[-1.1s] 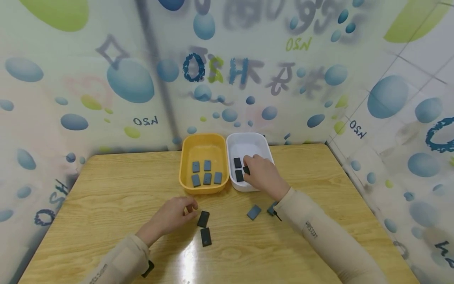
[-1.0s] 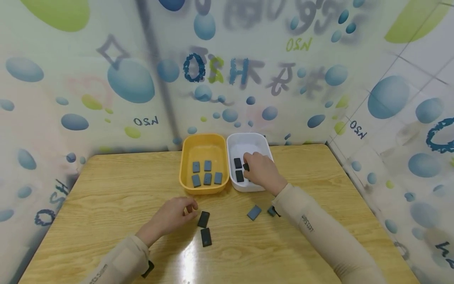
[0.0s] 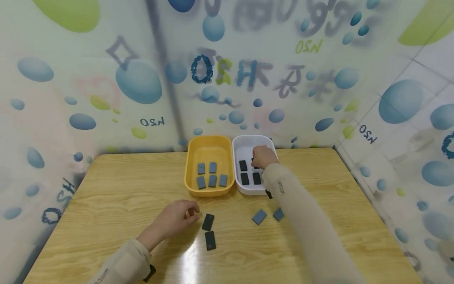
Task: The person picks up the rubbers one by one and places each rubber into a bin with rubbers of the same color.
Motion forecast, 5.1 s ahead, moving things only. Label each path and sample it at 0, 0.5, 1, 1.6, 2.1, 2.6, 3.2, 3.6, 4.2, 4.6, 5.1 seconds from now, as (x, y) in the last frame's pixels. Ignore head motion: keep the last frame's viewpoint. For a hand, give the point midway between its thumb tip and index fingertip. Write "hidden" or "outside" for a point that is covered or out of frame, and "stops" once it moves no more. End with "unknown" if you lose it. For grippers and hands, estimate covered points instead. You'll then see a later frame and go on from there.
right hand: (250, 163) (249, 164) (249, 165) (249, 159) (247, 161) (238, 174) (224, 195) (215, 211) (210, 222) (203, 224) (200, 223)

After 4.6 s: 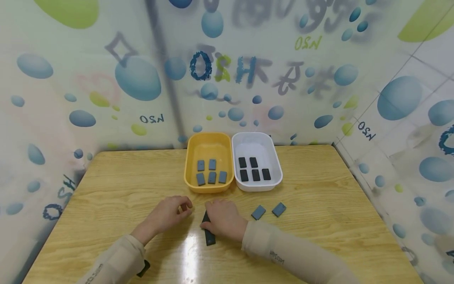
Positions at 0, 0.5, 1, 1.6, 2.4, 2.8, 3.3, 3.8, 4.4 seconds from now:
black rectangular rubber: (206, 218) (205, 219) (209, 215) (213, 210) (230, 197) (239, 189) (249, 176) (256, 163) (258, 156)
left hand: (187, 210) (188, 211) (189, 211) (190, 212) (192, 212) (193, 212) (196, 213) (197, 214) (199, 216)
right hand: (203, 220) (200, 219) (204, 219) (211, 213) (225, 199) (233, 189) (245, 176) (251, 164) (256, 156)

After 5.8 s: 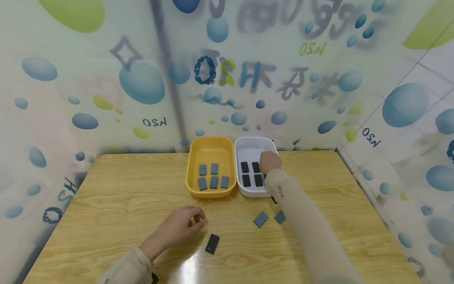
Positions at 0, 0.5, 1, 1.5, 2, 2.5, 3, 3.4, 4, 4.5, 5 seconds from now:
blue-grey rectangular rubber: (261, 219) (261, 219) (261, 219) (261, 219) (261, 219) (261, 219) (265, 220) (264, 218) (261, 220) (257, 221) (248, 220)
left hand: (200, 222) (200, 222) (202, 222) (217, 221) (239, 223) (255, 220) (264, 220) (262, 220) (260, 222) (255, 225) (248, 224)
right hand: (260, 162) (260, 163) (261, 160) (261, 172) (268, 187) (279, 206) (280, 210) (280, 211) (278, 211) (276, 212) (274, 213)

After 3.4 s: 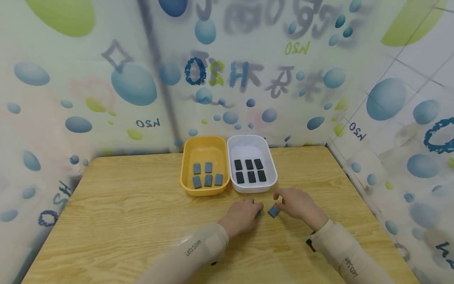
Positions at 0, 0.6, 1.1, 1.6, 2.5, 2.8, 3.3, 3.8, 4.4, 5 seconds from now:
blue-grey rectangular rubber: (257, 213) (254, 214) (249, 215) (241, 215) (225, 192) (217, 179) (213, 168) (214, 163) (216, 161) (220, 163)
left hand: (255, 215) (253, 217) (248, 219) (241, 219) (226, 195) (218, 183) (213, 170) (213, 164) (215, 163) (216, 168)
right hand: (272, 205) (270, 205) (268, 206) (266, 208) (261, 210) (260, 212) (256, 214) stops

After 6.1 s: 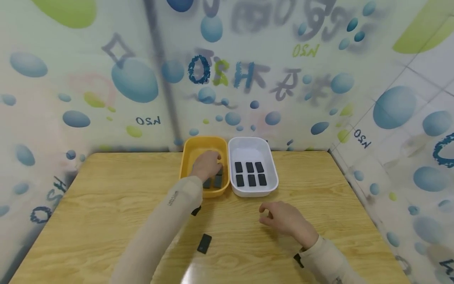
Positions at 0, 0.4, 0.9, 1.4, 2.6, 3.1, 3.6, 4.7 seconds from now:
black rectangular rubber: (204, 243) (204, 243) (204, 243) (204, 243) (203, 246) (204, 247) (208, 246) (230, 229)
left hand: (217, 162) (216, 168) (203, 182) (193, 191) (187, 204) (187, 204) (187, 204) (190, 207)
right hand: (256, 218) (260, 214) (248, 222) (226, 234) (198, 249) (198, 249) (202, 246) (222, 231)

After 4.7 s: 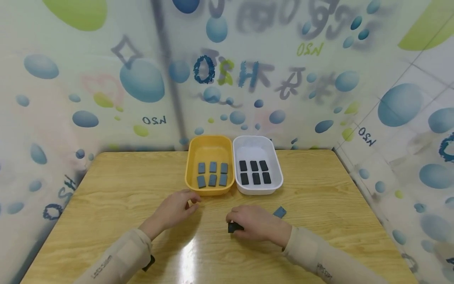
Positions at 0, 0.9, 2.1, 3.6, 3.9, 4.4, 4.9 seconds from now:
black rectangular rubber: (236, 226) (248, 192) (249, 151) (241, 154) stops
left hand: (196, 204) (198, 207) (206, 212) (202, 214) (202, 215) (206, 214) (216, 215)
right hand: (228, 228) (239, 196) (243, 153) (237, 153) (238, 155) (243, 152) (249, 158)

